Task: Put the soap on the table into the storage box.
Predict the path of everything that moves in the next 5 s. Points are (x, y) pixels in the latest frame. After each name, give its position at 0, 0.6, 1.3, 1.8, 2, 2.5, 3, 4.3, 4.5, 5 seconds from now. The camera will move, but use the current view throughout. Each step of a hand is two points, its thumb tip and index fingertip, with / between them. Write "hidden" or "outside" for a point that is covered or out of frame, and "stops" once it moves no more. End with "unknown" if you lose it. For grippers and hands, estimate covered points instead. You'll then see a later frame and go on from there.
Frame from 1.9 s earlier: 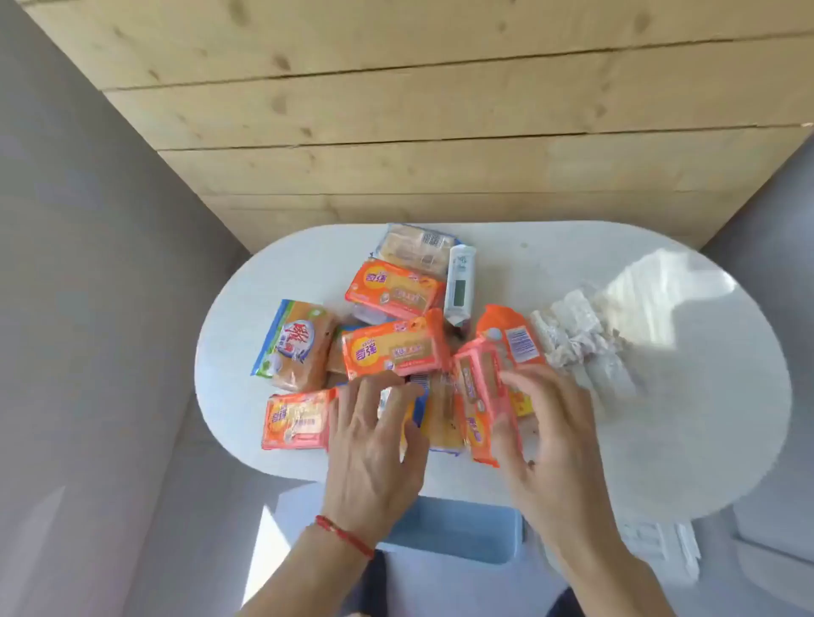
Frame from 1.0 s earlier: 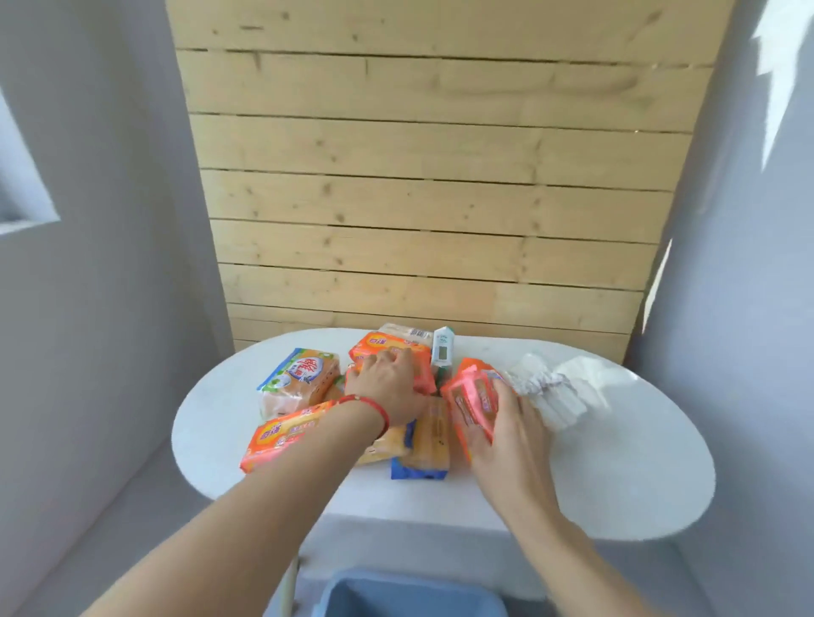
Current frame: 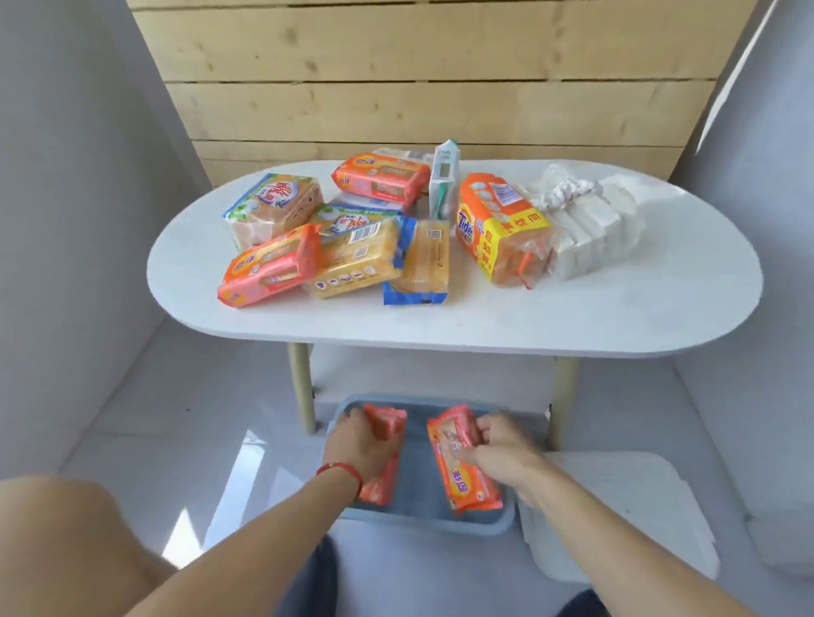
orange wrapped soap bar: (463, 461) (413, 539) (400, 541) (380, 552) stops
orange wrapped soap bar: (382, 454) (376, 540) (366, 544) (340, 550) stops
orange wrapped soap bar: (270, 266) (270, 266) (270, 266) (283, 264) (298, 258) (306, 325) (391, 482) (416, 551) stops
left hand: (400, 426)/(378, 434) (385, 515)/(369, 498) (362, 517)/(360, 504) (269, 300)/(270, 244) (291, 298)/(286, 233) (342, 317)/(301, 290) (415, 435)/(417, 478) (333, 478)/(326, 448) (332, 412)/(332, 386) (378, 288)/(366, 231)
right hand: (457, 460)/(456, 448) (420, 533)/(417, 531) (413, 535)/(408, 531) (342, 306)/(334, 310) (417, 269)/(402, 272) (359, 284)/(356, 226) (374, 486)/(389, 429) (403, 499)/(409, 510) (353, 414)/(338, 419) (387, 206)/(378, 197)

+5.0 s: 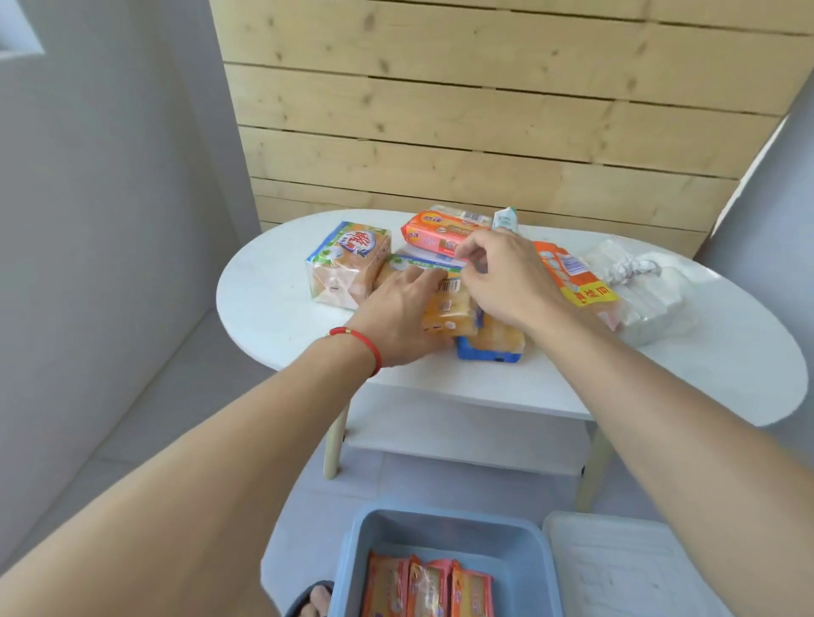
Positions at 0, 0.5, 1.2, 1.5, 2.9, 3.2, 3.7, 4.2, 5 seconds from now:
orange wrapped soap bar: (439, 234) (437, 232) (500, 395) (480, 579) (413, 549) stops
yellow soap bar with blue wrapper edge: (445, 305) (407, 318) (406, 443) (366, 559) (354, 541) (404, 544) (397, 605) (385, 604) (385, 595)
left hand: (454, 341)/(443, 285) (438, 320)/(395, 297) (426, 397)/(447, 416) (399, 529)/(378, 535) (370, 567)/(342, 520) (437, 567)/(383, 526) (359, 571)/(344, 534) (356, 575)/(339, 518) (422, 410)/(439, 391)
right hand: (468, 265)/(457, 256) (467, 249)/(468, 228) (517, 378)/(494, 391) (478, 571)/(471, 548) (444, 594)/(392, 545) (424, 541)/(409, 563) (394, 590)/(398, 589) (408, 612)/(400, 603) (464, 344)/(476, 307)

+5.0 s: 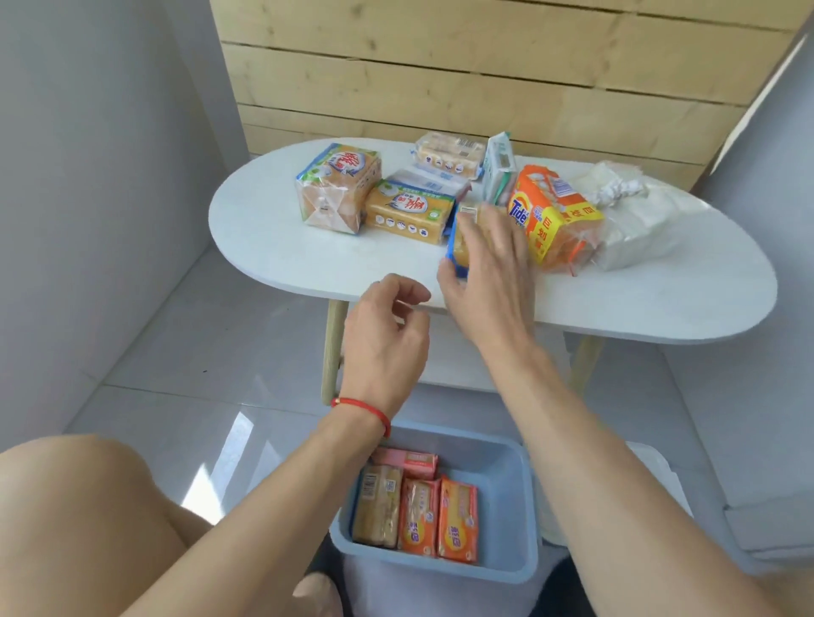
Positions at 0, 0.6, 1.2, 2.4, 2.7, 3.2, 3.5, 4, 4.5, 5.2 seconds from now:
yellow soap bar with blue wrapper edge: (468, 242) (450, 390) (423, 507) (421, 495) stops
yellow soap bar with green and blue label: (410, 210) (410, 210) (410, 210) (410, 210) (425, 208) (435, 237) (410, 234) (399, 241) stops
white and pink soap pack: (430, 183) (430, 183) (430, 183) (430, 183) (430, 183) (425, 184) (459, 231) (473, 283) (514, 412) (466, 469)
left hand: (408, 317)/(425, 300) (445, 372)/(454, 375) (349, 477)/(341, 457) (419, 295)/(428, 269) (411, 240)/(414, 207) (440, 220)/(416, 208) (413, 250)/(410, 234) (444, 320)/(464, 271) (449, 399)/(462, 386) (351, 471)/(368, 406)
right hand: (450, 261)/(464, 226) (456, 404)/(478, 365) (440, 505)/(439, 511) (426, 341)/(416, 339) (449, 224)/(440, 198) (419, 197)/(449, 199) (442, 240)/(479, 233) (476, 267)/(487, 256) (505, 409)/(515, 361) (469, 493)/(446, 455)

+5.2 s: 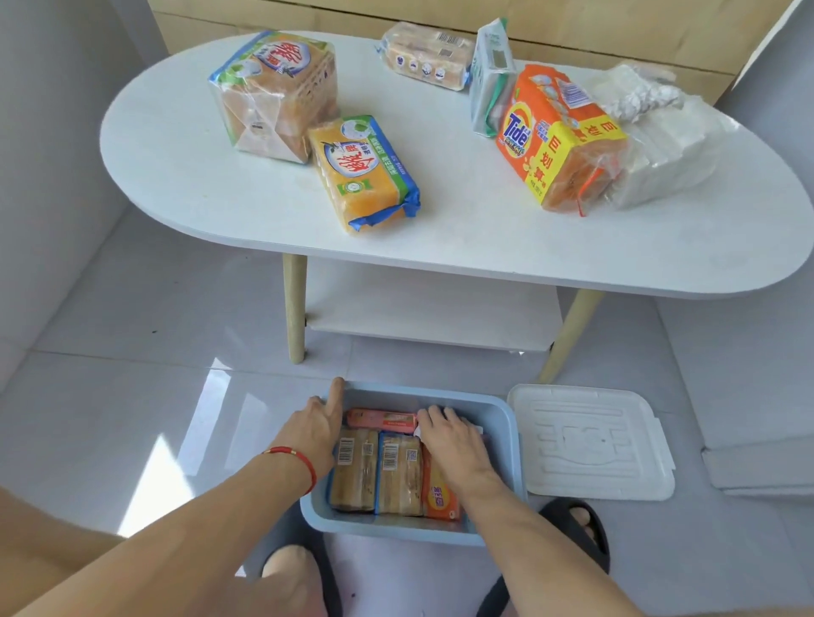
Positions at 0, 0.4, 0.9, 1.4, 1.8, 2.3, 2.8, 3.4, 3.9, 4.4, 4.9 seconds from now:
yellow soap bar with green and blue label: (362, 172) (362, 172) (362, 172) (348, 143) (383, 201) (381, 219) (427, 484) (444, 477) (449, 478) (442, 484) (439, 483)
white and green soap pack: (491, 78) (491, 78) (491, 78) (491, 78) (490, 60) (474, 78) (522, 421) (497, 450) (490, 454) (491, 451) (477, 464)
left hand: (323, 441)/(339, 371) (325, 444)/(339, 371) (365, 394)/(370, 375) (425, 183)/(389, 161) (404, 208)/(368, 144) (407, 205)/(403, 220) (456, 502)/(427, 442) (467, 473)/(435, 432) (431, 493)/(445, 436) (424, 490)/(449, 462) (410, 493)/(448, 460)
right hand: (451, 453)/(427, 416) (467, 486)/(445, 416) (452, 427)/(428, 409) (530, 152)/(492, 152) (491, 111)/(491, 82) (504, 67)/(490, 51) (548, 437)/(554, 390) (494, 472)/(518, 457) (477, 477)/(493, 440) (490, 480)/(503, 447) (477, 491)/(479, 454)

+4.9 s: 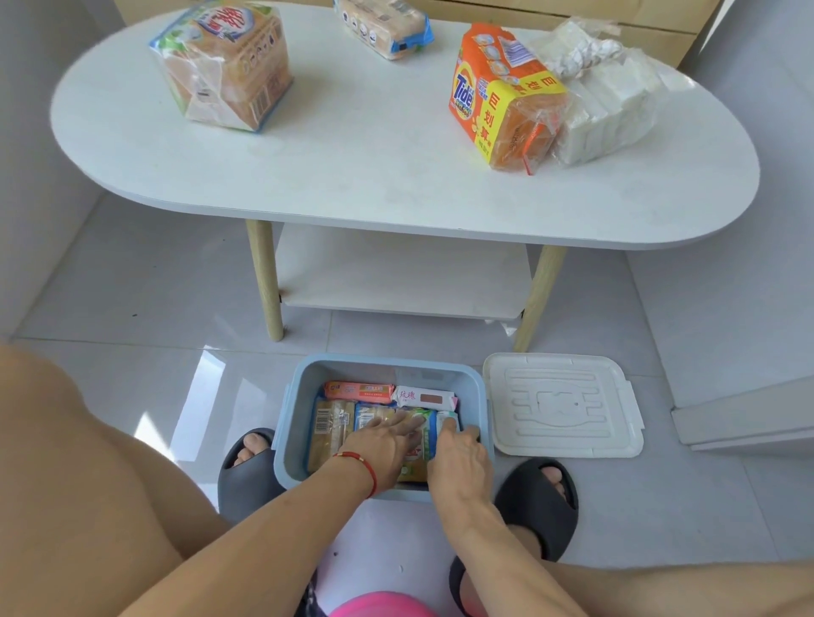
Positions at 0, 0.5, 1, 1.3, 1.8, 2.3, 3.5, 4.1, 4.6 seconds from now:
large clear-wrapped soap multipack: (223, 65) (223, 65) (223, 65) (223, 65) (223, 65) (223, 65) (372, 249) (339, 429) (338, 434)
orange Tide soap multipack: (506, 98) (506, 98) (506, 98) (506, 98) (506, 98) (506, 98) (460, 193) (424, 433) (382, 434)
left hand: (386, 456)/(423, 425) (386, 457)/(425, 425) (386, 461)/(426, 425) (386, 460)/(425, 425) (368, 460)/(412, 440) (417, 239)/(425, 232) (373, 255)/(379, 256) (368, 417)/(321, 386) (351, 416)/(329, 396)
right hand: (448, 451)/(450, 417) (451, 458)/(458, 421) (450, 452)/(452, 417) (434, 477)/(435, 449) (427, 476)/(424, 468) (440, 221)/(426, 231) (439, 231)/(490, 177) (402, 446)/(417, 419) (381, 439)/(385, 436)

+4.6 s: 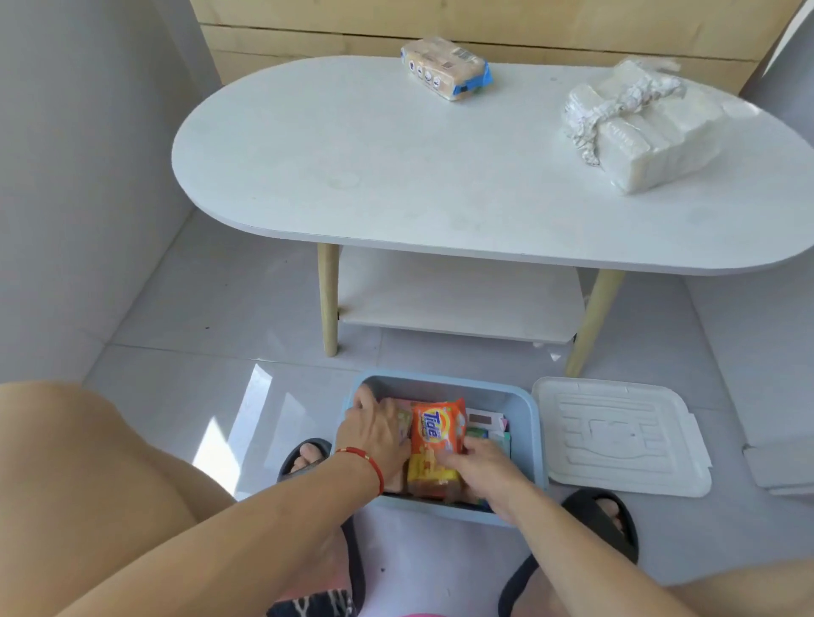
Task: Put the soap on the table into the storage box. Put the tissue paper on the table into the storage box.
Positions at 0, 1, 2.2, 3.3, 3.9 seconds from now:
orange Tide soap multipack: (436, 448) (424, 451) (433, 426) stops
beige soap bar in clear and blue wrapper: (446, 67) (446, 67) (446, 67) (489, 202) (455, 374)
left hand: (405, 428)/(384, 408) (366, 441)/(382, 399) (411, 120)/(421, 105) (449, 196)/(479, 161) (428, 368)/(428, 359)
right hand: (434, 454)/(437, 451) (416, 481)/(423, 408) (461, 131)/(449, 114) (471, 208)/(503, 181) (468, 383)/(459, 350)

